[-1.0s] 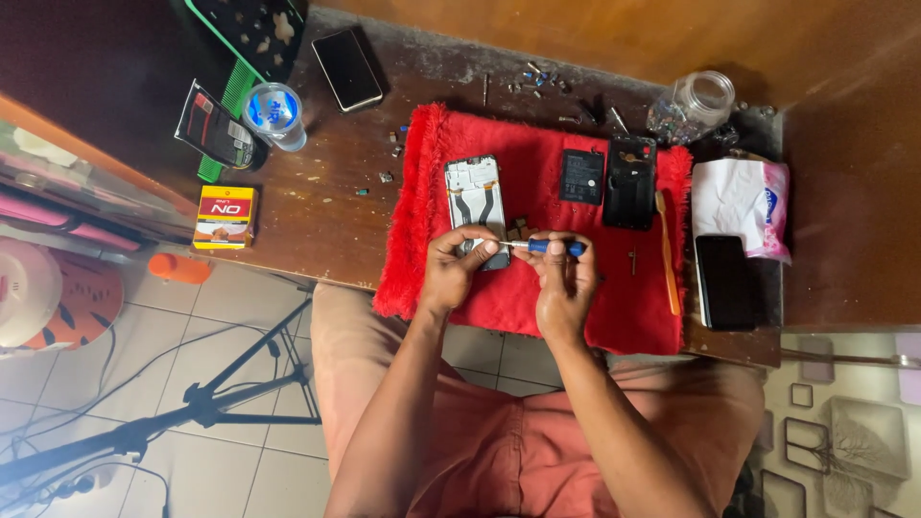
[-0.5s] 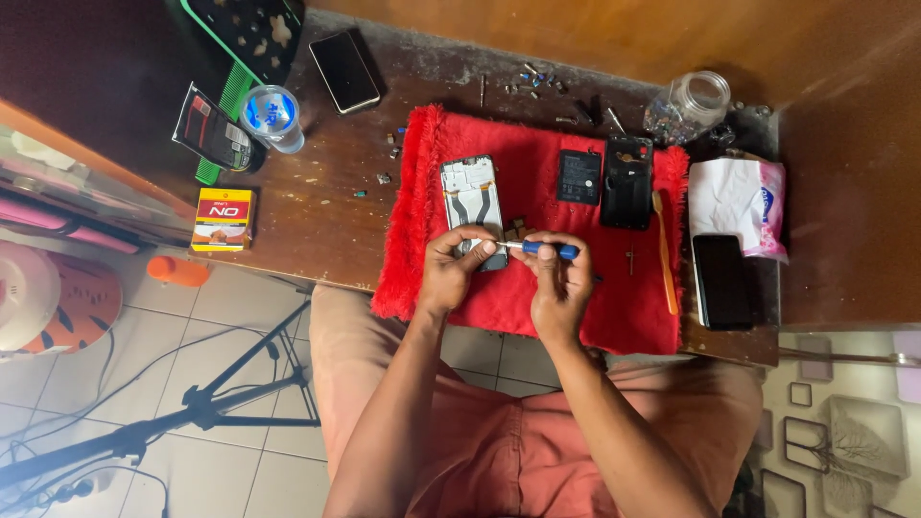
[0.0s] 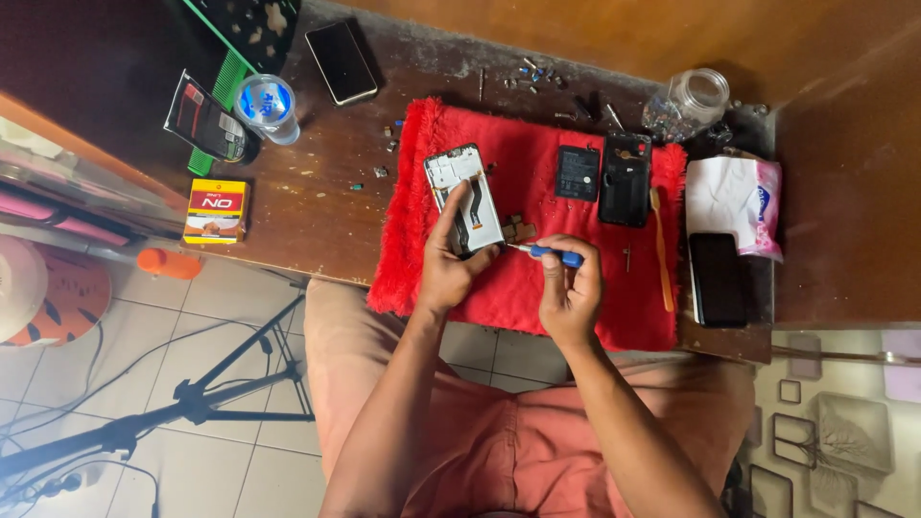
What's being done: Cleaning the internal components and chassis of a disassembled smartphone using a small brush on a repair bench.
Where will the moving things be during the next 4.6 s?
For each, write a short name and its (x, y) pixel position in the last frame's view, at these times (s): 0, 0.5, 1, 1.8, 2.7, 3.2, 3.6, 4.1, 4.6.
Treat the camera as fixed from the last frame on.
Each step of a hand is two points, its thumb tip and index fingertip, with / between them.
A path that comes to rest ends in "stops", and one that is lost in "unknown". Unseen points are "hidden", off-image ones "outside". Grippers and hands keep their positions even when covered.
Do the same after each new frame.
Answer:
blue-handled screwdriver: (544, 253) (537, 251) (532, 258) stops
left hand: (498, 249)/(461, 184) (498, 249)/(420, 173) (502, 251)/(420, 176) (497, 245)/(420, 177) (497, 245)/(426, 180) (498, 246)/(429, 180) (496, 245)/(424, 183) stops
right hand: (551, 251)/(554, 246) (537, 250)/(542, 245) (521, 255)/(527, 246) (521, 256)/(541, 262) (525, 264)/(522, 258) (509, 260)/(525, 243) (513, 264)/(527, 249) (514, 262)/(529, 259) (514, 260)/(526, 257)

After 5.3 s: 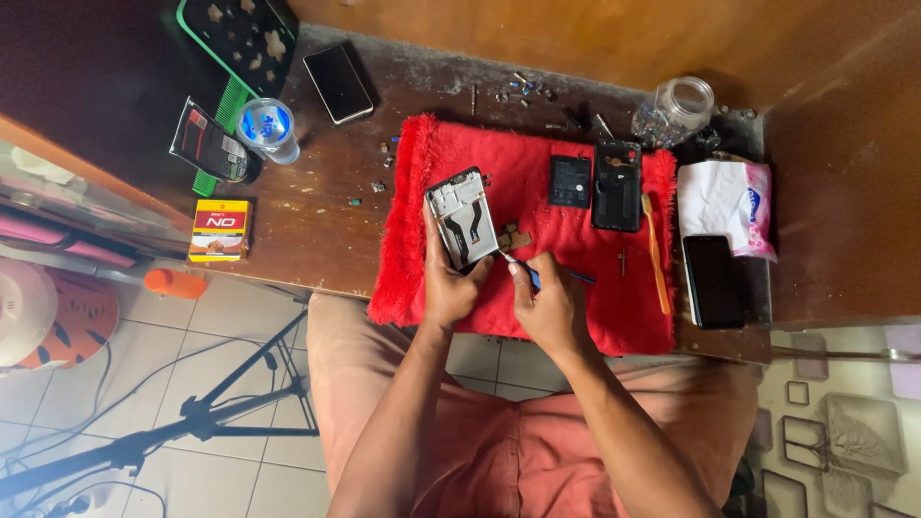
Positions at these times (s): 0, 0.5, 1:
blue-handled screwdriver: (525, 270) (525, 271) (585, 249)
right hand: (513, 268)/(526, 271) (512, 267)/(525, 271) (578, 251)/(581, 245)

